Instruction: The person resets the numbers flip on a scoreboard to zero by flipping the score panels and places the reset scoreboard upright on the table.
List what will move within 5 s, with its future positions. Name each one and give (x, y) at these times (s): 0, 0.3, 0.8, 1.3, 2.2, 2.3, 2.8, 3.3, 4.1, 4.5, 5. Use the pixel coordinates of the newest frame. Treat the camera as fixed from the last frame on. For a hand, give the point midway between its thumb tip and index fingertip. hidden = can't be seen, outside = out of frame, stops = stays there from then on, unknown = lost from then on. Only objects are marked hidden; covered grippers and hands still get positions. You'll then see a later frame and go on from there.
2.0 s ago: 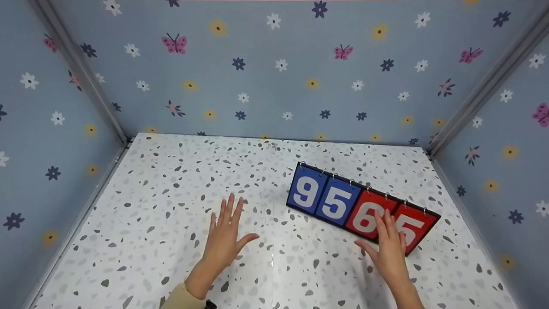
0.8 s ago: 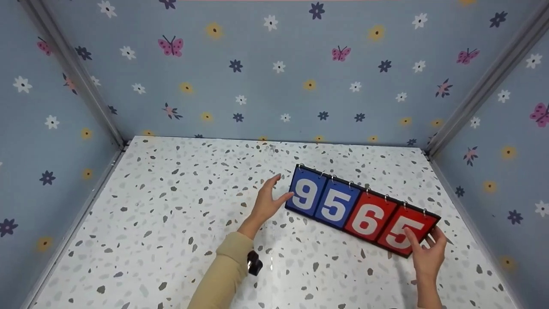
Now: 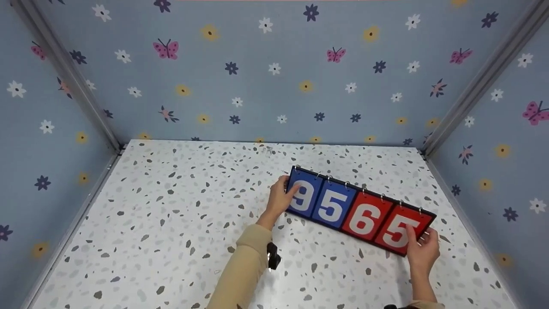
blue and red flip scoreboard: (353, 211) (345, 209) (327, 206) (305, 205) (287, 208) stops
left hand: (290, 178) (281, 179) (263, 183) (240, 188) (220, 197) stops
right hand: (408, 221) (399, 216) (379, 208) (357, 201) (339, 199) (339, 199) (339, 200) (346, 204) (339, 207) (340, 209) (345, 212)

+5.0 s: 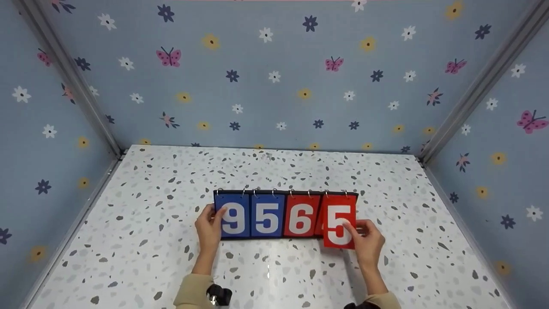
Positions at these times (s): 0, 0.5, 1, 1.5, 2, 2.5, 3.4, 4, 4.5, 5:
right hand: (343, 219) (349, 220) (357, 209) (360, 181) (350, 159) (348, 159) (357, 188) (345, 204) stops

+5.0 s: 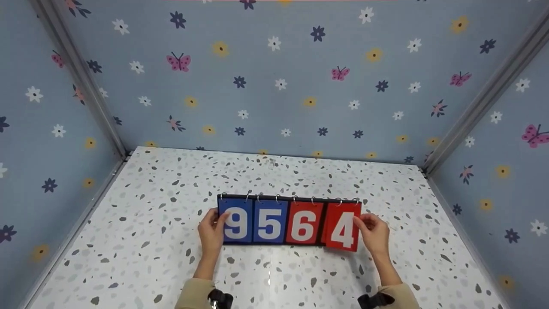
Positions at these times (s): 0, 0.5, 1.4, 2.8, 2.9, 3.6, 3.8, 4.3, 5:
right hand: (350, 214) (356, 213) (360, 195) (355, 190) (357, 192) (350, 213) stops

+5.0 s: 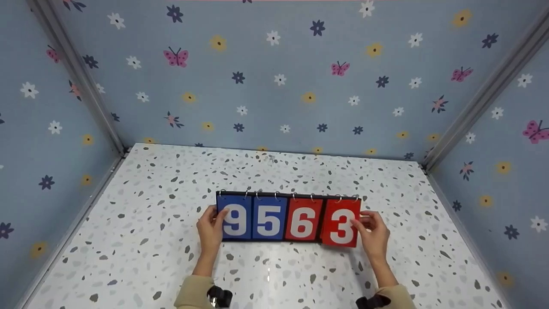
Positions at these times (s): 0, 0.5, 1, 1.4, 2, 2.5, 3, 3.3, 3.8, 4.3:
right hand: (350, 212) (350, 216) (357, 215) (360, 201) (359, 176) (355, 174) (355, 185) (357, 198) (348, 211) (348, 212)

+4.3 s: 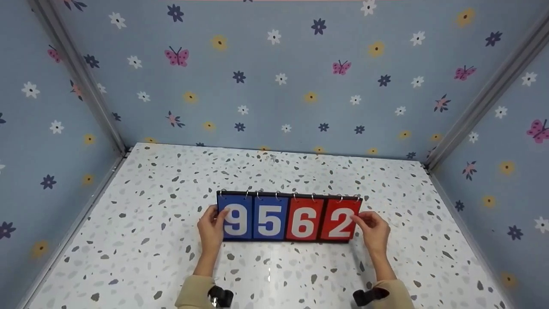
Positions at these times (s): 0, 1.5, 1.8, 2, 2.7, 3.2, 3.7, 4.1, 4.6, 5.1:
right hand: (350, 212) (365, 211) (364, 203) (365, 196) (356, 174) (356, 179) (359, 189) (355, 204) (348, 214) (347, 215)

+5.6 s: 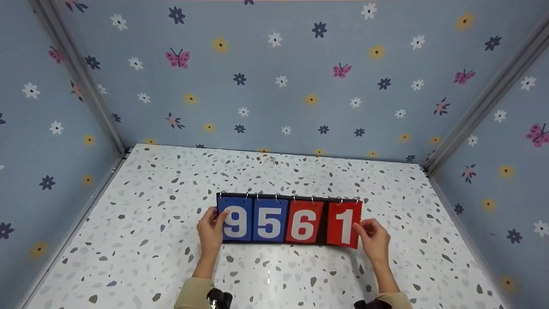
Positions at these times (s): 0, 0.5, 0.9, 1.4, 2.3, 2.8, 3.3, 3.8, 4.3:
right hand: (351, 220) (357, 219) (357, 222) (364, 210) (358, 173) (353, 177) (359, 184) (345, 204) (322, 220)

